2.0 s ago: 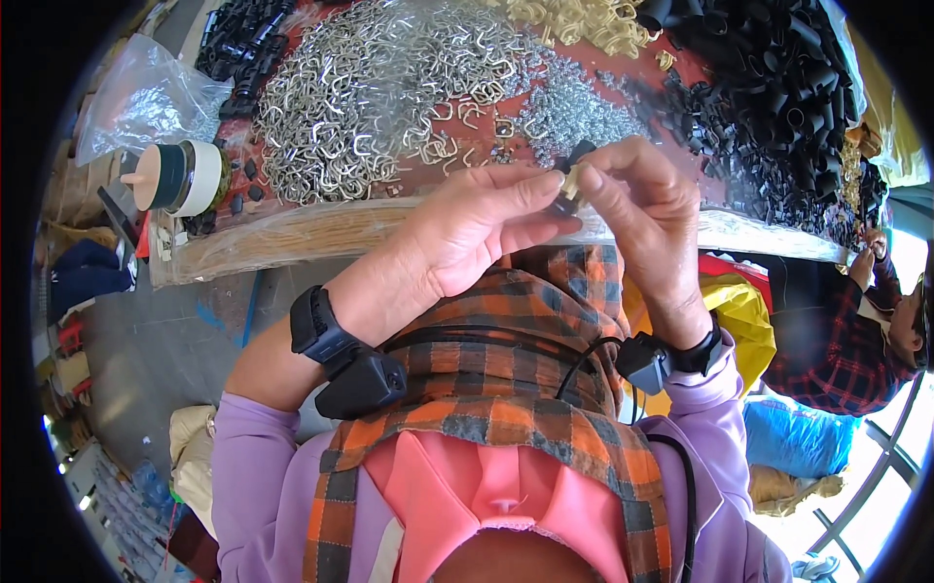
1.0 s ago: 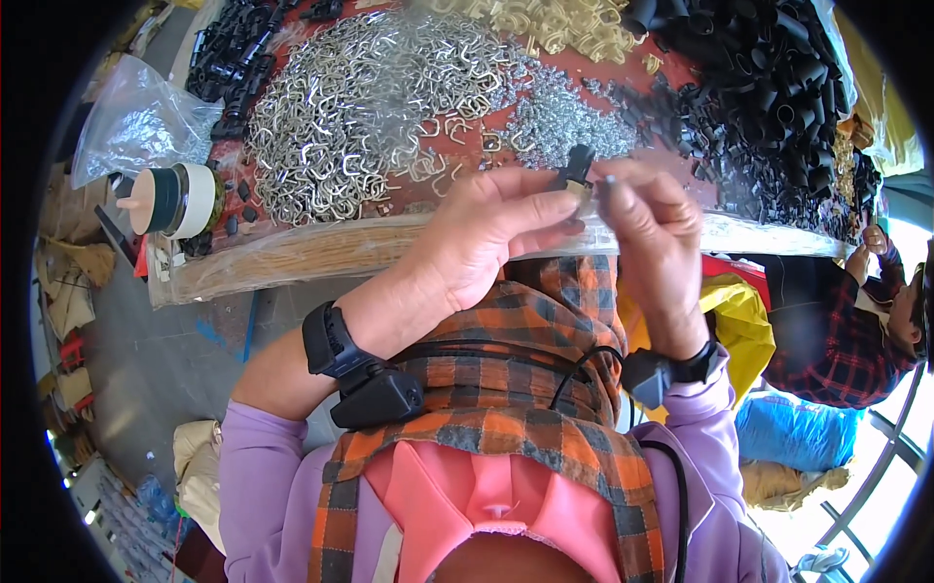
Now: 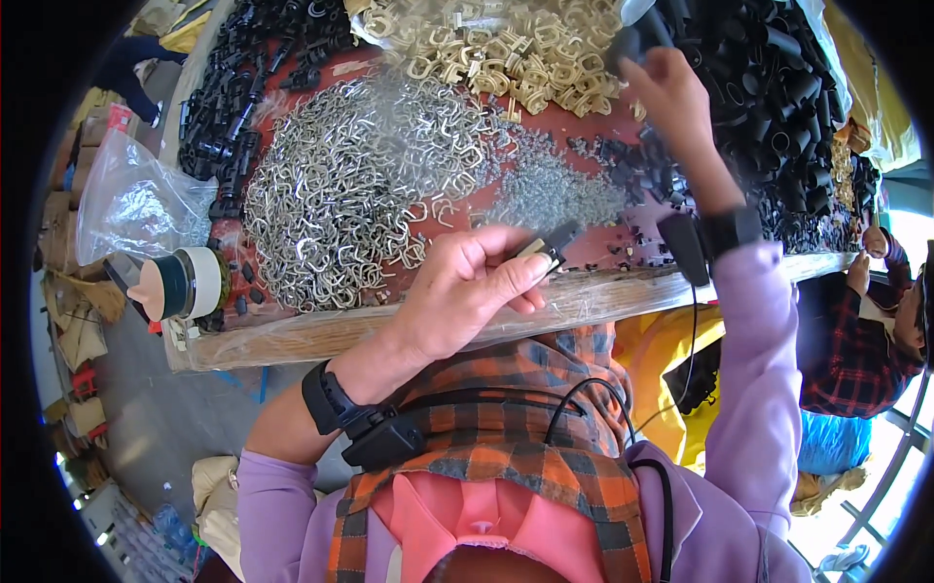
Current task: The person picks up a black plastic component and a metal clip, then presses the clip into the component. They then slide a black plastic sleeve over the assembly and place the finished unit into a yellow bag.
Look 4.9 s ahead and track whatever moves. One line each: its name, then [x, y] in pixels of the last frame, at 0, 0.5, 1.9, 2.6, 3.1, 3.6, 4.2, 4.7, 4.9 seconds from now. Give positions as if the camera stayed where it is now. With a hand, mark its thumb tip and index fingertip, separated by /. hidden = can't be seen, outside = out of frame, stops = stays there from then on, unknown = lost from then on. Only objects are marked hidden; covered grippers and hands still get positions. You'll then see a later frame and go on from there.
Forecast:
black plastic component: [550, 248] [522, 247] [553, 332] [548, 326] [540, 336] hidden hidden hidden hidden
beige plastic clip: [537, 254] [509, 252] hidden hidden hidden hidden hidden hidden hidden
small black plastic cover: [546, 258] [517, 257] hidden hidden hidden hidden hidden hidden hidden
black plastic sleeve: [625, 51] [686, 124] [580, 337] [575, 327] [576, 346] [696, 341] hidden hidden hidden
yellow bag: [674, 379] [674, 379] [674, 379] [674, 379] [674, 379] [674, 379] [690, 374] [694, 378] [692, 370]
black plastic component: hidden hidden hidden hidden hidden hidden hidden [217, 105] [186, 86]
left hand: [542, 261]/[551, 256] [508, 260]/[517, 234] [547, 323]/[549, 307] [542, 321]/[547, 306] [542, 322]/[547, 301] [559, 349]/[536, 275] [228, 109]/[217, 89] [228, 116]/[224, 103] [199, 94]/[195, 84]
right hand: [629, 65]/[651, 56] [700, 132]/[701, 103] [598, 324]/[596, 304] [574, 330]/[583, 303] [569, 406]/[553, 307] [685, 368]/[691, 302] [744, 365]/[752, 356] [758, 358]/[762, 355] [747, 355]/[748, 353]

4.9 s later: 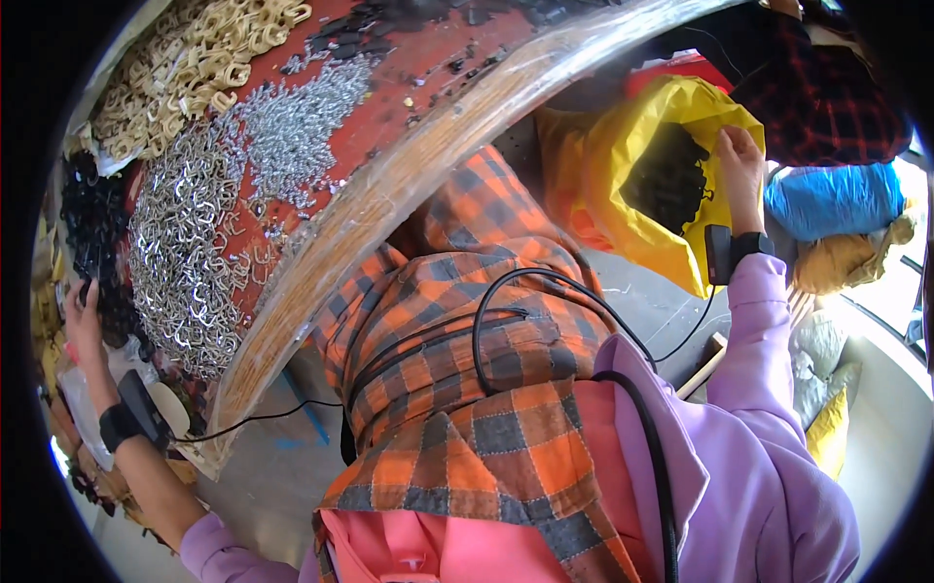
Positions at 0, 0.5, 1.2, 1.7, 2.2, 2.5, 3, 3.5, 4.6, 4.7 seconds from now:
black plastic component: [83, 291] [103, 297] [154, 327] [162, 310] [175, 268] [192, 304] [233, 309] [255, 285] [272, 195] [273, 195]
left hand: [94, 287]/[88, 283] [92, 310]/[105, 276] [136, 345]/[156, 306] [147, 326]/[164, 298] [158, 281]/[175, 258] [174, 304]/[194, 275] [211, 322]/[234, 282] [235, 299]/[261, 264] [253, 218]/[285, 195] [254, 219]/[286, 197]
right hand: [721, 131]/[721, 129] [662, 169]/[664, 170] [601, 128]/[615, 116] [614, 132]/[631, 124] [655, 139]/[667, 128] [692, 125]/[700, 121] [385, 110]/[373, 101] [364, 107]/[364, 101] [325, 161]/[319, 154] [326, 166]/[319, 159]

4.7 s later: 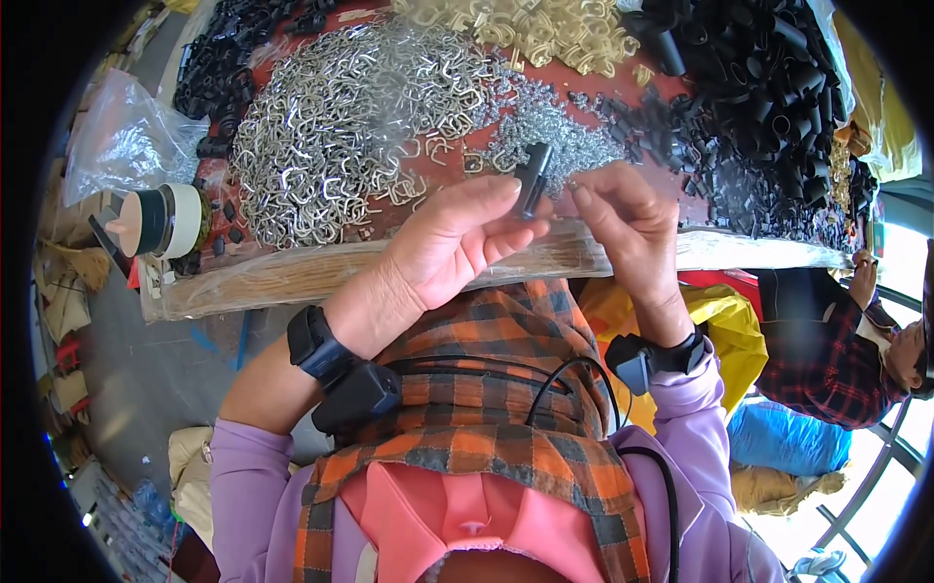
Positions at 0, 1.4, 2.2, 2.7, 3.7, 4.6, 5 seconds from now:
black plastic component: [533, 181] [374, 203] [405, 165] [466, 151] [407, 166] [492, 191] [453, 193]
metal clip: hidden hidden [462, 167] [499, 165] hidden hidden hidden
left hand: [507, 180]/[531, 190] [360, 220]/[384, 219] [386, 191]/[410, 180] [446, 178]/[460, 160] [387, 185]/[413, 178] [463, 212]/[485, 208] [432, 214]/[452, 204]
right hand: [575, 202]/[575, 192] [451, 199]/[450, 184] [480, 173]/[470, 169] [517, 169]/[513, 172] [472, 211]/[467, 197] [506, 224]/[519, 223] [523, 158]/[515, 143]

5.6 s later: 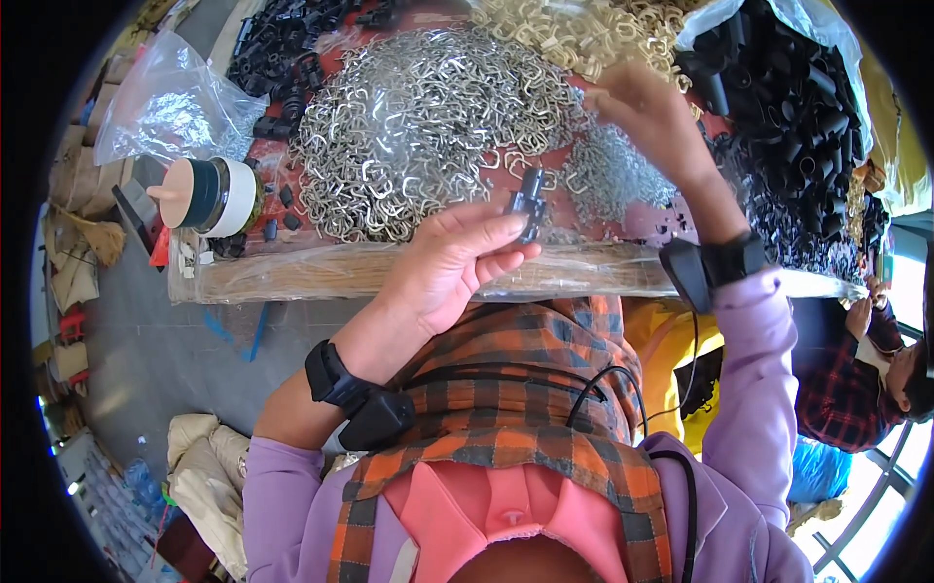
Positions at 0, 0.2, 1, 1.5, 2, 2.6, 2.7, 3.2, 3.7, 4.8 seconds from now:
black plastic component: [527, 206] [564, 218] [561, 226] [574, 236] [611, 228] [599, 250] [617, 257] [600, 233] [577, 236] [568, 240]
beige plastic clip: [594, 101] [602, 217] [556, 240] [568, 249] [607, 246] [600, 243] [599, 242] [592, 240] [571, 242] hidden
small black plastic cover: hidden hidden hidden [677, 170] [634, 228] [604, 254] [611, 276] [593, 243] [572, 246] hidden
black plastic sleeve: hidden hidden hidden hidden hidden hidden hidden [713, 89] [741, 142] [608, 259]
left hand: [509, 222]/[523, 214] [538, 231]/[551, 223] [547, 236]/[558, 235] [560, 247]/[568, 243] [599, 247]/[605, 237] [584, 254]/[601, 253] [595, 264]/[611, 269] [588, 233]/[598, 242] [570, 236]/[577, 239] [582, 257]/[578, 236]
right hand: [604, 104]/[595, 89] [619, 207]/[602, 195] [668, 205]/[670, 185] [677, 180]/[682, 160] [642, 237]/[635, 201] [593, 271]/[609, 224] [594, 291]/[614, 245] [708, 109]/[722, 89] [728, 155]/[741, 128] [576, 289]/[575, 224]

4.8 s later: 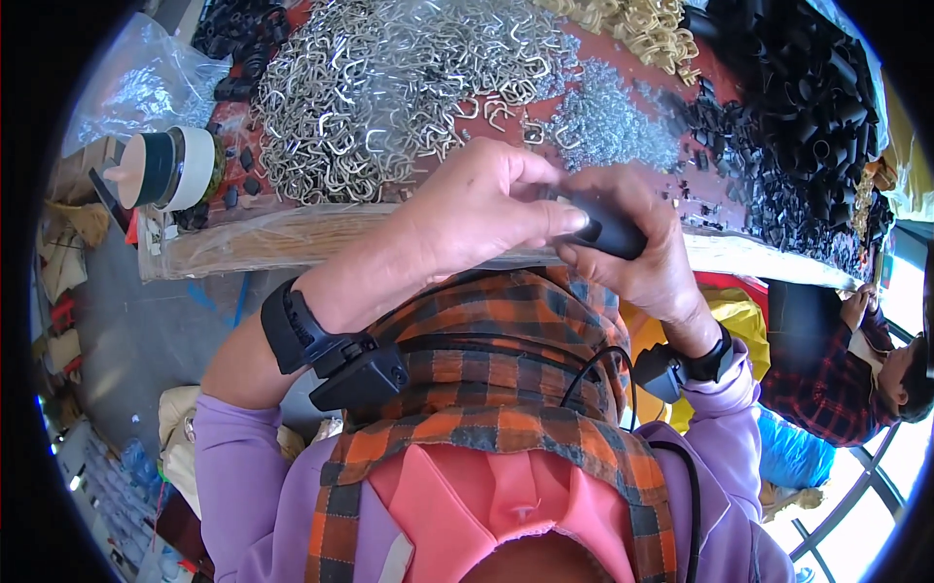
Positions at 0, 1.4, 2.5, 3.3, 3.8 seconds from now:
black plastic sleeve: [607, 229] [785, 310] hidden hidden hidden
black plastic component: hidden [254, 9] [525, 180] [505, 149] [515, 158]
left hand: [577, 226]/[573, 200] [260, 18]/outside [516, 183]/[528, 174] [534, 164]/[531, 151] [553, 166]/[543, 165]
right hand: [569, 262]/[570, 186] [778, 294]/[790, 287] [604, 180]/[604, 170] [568, 173]/[555, 193] [570, 187]/[567, 184]

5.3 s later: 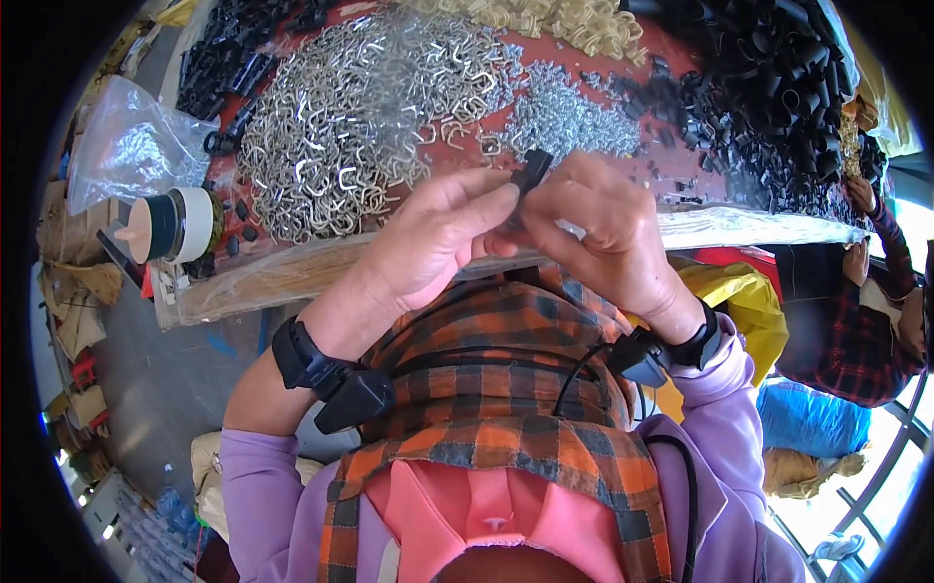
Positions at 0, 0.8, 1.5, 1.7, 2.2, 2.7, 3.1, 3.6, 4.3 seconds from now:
black plastic component: [530, 178] [429, 162] [453, 156] [490, 174] [490, 163] [499, 197] [520, 218] [535, 205] [500, 168]
metal clip: hidden [461, 139] [484, 170] [511, 175] hidden hidden hidden hidden hidden
left hand: [506, 188]/[533, 183] [417, 170]/[441, 174] [429, 167]/[456, 162] [465, 180]/[494, 177] [459, 161]/[493, 169] [468, 202]/[502, 194] [493, 222]/[524, 218] [515, 210]/[544, 215] [485, 177]/[508, 180]
right hand: [541, 219]/[541, 208] [476, 151]/[479, 139] [488, 176]/[497, 196] [515, 184]/[527, 208] [537, 187]/[538, 189] [527, 210]/[525, 214] [539, 243]/[551, 239] [551, 234]/[564, 231] [609, 60]/[602, 43]

